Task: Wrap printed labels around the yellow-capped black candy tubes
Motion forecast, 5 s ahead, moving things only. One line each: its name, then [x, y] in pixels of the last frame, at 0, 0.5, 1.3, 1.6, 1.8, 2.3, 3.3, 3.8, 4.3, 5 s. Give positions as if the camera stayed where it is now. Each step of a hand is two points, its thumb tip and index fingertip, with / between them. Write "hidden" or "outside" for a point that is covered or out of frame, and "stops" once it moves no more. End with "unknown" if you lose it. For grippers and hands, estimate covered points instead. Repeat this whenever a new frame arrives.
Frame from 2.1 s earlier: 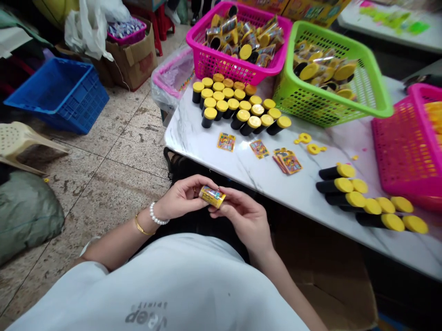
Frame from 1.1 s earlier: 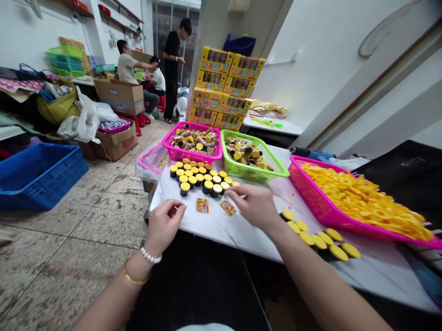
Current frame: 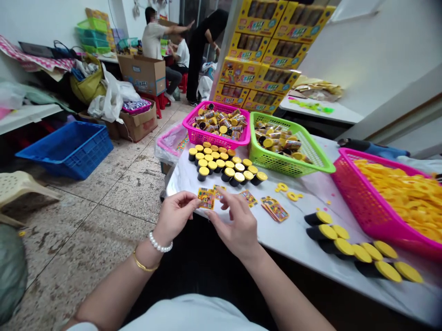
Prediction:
yellow-capped black candy tube: [203, 174] [203, 174] [203, 174] [203, 173] [213, 199] [224, 206] [234, 212] [217, 219] [219, 220] [220, 228]
colorful printed label: [206, 198] [212, 202] [183, 202] [182, 204] [179, 204] [201, 206] [216, 207] [202, 214] [214, 217] [216, 225]
left hand: [205, 199]/[200, 204] [197, 199]/[199, 204] [182, 199]/[184, 200] [181, 201]/[180, 203] [180, 200]/[178, 204] [201, 202]/[194, 205] [200, 203]/[199, 203] [219, 224]/[214, 211] [213, 215]/[211, 213] [222, 232]/[223, 221]
right hand: [213, 207]/[215, 192] [216, 195]/[214, 211] [194, 185]/[203, 189] [203, 175]/[208, 175] [208, 197]/[210, 185] [233, 203]/[223, 197] [230, 215]/[236, 203] [220, 226]/[220, 211] [225, 232]/[228, 221] [225, 236]/[226, 225]

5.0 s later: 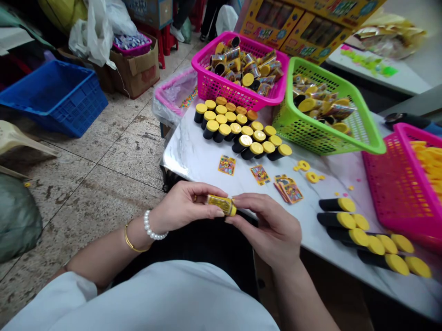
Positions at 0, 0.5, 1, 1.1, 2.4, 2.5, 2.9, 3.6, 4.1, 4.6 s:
yellow-capped black candy tube: [222, 205] [223, 207] [220, 204] [221, 203] [222, 202] [223, 202] [228, 206] [239, 250] [235, 247] [233, 223]
colorful printed label: [219, 204] [219, 203] [220, 202] [220, 200] [221, 201] [222, 200] [225, 203] [235, 242] [231, 242] [230, 217]
left hand: [225, 210]/[227, 197] [234, 203]/[226, 189] [223, 197]/[219, 203] [225, 195]/[217, 203] [231, 189]/[219, 202] [233, 191]/[221, 199] [236, 205]/[232, 185] [248, 246]/[225, 224] [250, 237]/[221, 221] [249, 195]/[221, 206]
right hand: [227, 213]/[231, 204] [228, 217]/[226, 202] [228, 211]/[233, 206] [228, 211]/[232, 202] [229, 211]/[232, 200] [223, 213]/[232, 197] [224, 219]/[236, 212] [232, 266]/[245, 251] [234, 270]/[245, 237] [242, 235]/[239, 213]

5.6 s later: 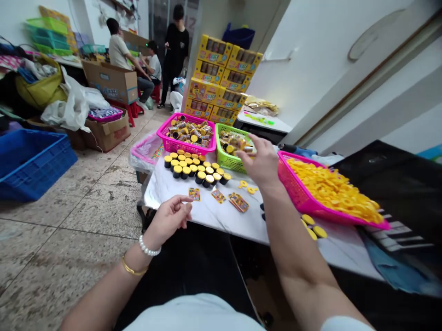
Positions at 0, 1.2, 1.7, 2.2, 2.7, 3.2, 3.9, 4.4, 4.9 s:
yellow-capped black candy tube: [209, 180] [209, 180] [209, 180] [209, 180] [209, 180] [209, 182] [199, 199] [199, 201] [205, 203]
colorful printed label: [194, 194] [194, 194] [190, 204] [190, 211] [186, 210] [185, 212] [185, 201] [186, 202] [193, 201]
left hand: [194, 206]/[193, 205] [184, 199]/[179, 200] [191, 202]/[186, 205] [187, 206]/[188, 217] [186, 207]/[183, 208] [184, 207]/[178, 211] [183, 197]/[180, 201] [182, 198]/[182, 201] [182, 200]/[177, 195]
right hand: [238, 158]/[239, 149] [200, 197]/[198, 195] [197, 206]/[194, 206] [193, 204]/[194, 213] [191, 208]/[188, 212] [210, 184]/[212, 181] [201, 201]/[202, 194] [199, 200]/[202, 196] [200, 208]/[208, 198]

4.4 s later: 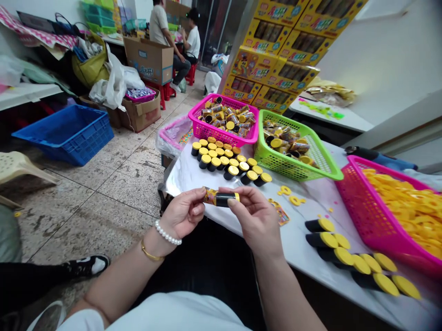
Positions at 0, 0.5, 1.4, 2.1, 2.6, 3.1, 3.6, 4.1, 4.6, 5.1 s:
yellow-capped black candy tube: [227, 199] [235, 203] [215, 209] [221, 207] [226, 210] [224, 211] hidden hidden hidden hidden
colorful printed label: [211, 196] [220, 197] [214, 208] [220, 206] [225, 209] [224, 210] hidden hidden hidden hidden
colorful printed label: [249, 197] [249, 197] [249, 197] [249, 197] [249, 197] [249, 197] [249, 197] [249, 197] [236, 201] [219, 208]
left hand: [207, 190]/[206, 194] [206, 193]/[202, 186] [223, 207]/[220, 201] [228, 195]/[217, 208] [223, 196]/[219, 207] [232, 197]/[225, 210] [227, 187]/[222, 187] [207, 182]/[204, 186] [226, 195]/[219, 198] [220, 198]/[213, 198]
right hand: [228, 197]/[232, 193] [228, 207]/[240, 198] [223, 216]/[224, 209] [222, 216]/[226, 205] [232, 217]/[237, 216] [229, 220]/[232, 215] [284, 161]/[289, 149] [264, 187]/[266, 180] [242, 200]/[238, 201] [225, 201]/[227, 209]

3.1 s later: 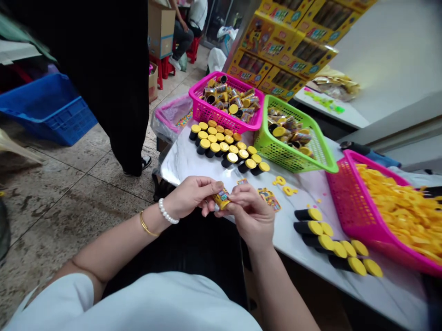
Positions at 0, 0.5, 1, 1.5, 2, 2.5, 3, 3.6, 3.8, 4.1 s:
colorful printed label: [243, 183] [243, 183] [243, 183] [232, 188] [216, 194] [211, 193] [219, 195] [208, 187] [197, 185] [199, 186]
left hand: [231, 183]/[221, 196] [226, 173]/[220, 173] [205, 167]/[201, 171] [223, 181]/[215, 184] [218, 184]/[209, 184] [213, 198]/[210, 202] [205, 180]/[198, 191] [208, 193]/[204, 194] [201, 190]/[198, 191] [196, 186]/[196, 187]
right hand: [225, 206]/[229, 201] [286, 150]/[293, 137] [261, 176]/[264, 169] [238, 187]/[235, 189] [223, 187]/[223, 196] [216, 194]/[217, 191] [221, 192]/[224, 194] [211, 194]/[216, 197] [206, 188]/[209, 193] [228, 160]/[233, 162]

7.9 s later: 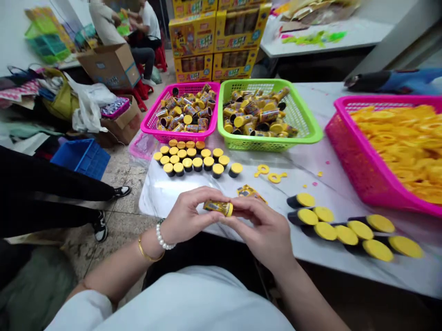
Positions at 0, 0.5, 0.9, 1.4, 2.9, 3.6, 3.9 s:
yellow-capped black candy tube: [220, 208] [197, 199] [194, 206] [232, 133] hidden hidden hidden
colorful printed label: [216, 207] [195, 198] [193, 206] [230, 132] hidden hidden hidden
colorful printed label: hidden hidden hidden [234, 195] [185, 201] [191, 201] [181, 201]
left hand: [229, 218]/[231, 205] [202, 197]/[201, 198] [189, 190]/[196, 205] [189, 195]/[199, 192] [185, 195]/[185, 200] [178, 202]/[182, 206] [182, 204]/[184, 204]
right hand: [223, 217]/[226, 207] [202, 203]/[204, 201] [201, 206]/[200, 197] [227, 159]/[233, 133] [204, 198]/[201, 193] [194, 194]/[198, 205] [187, 203]/[187, 210]

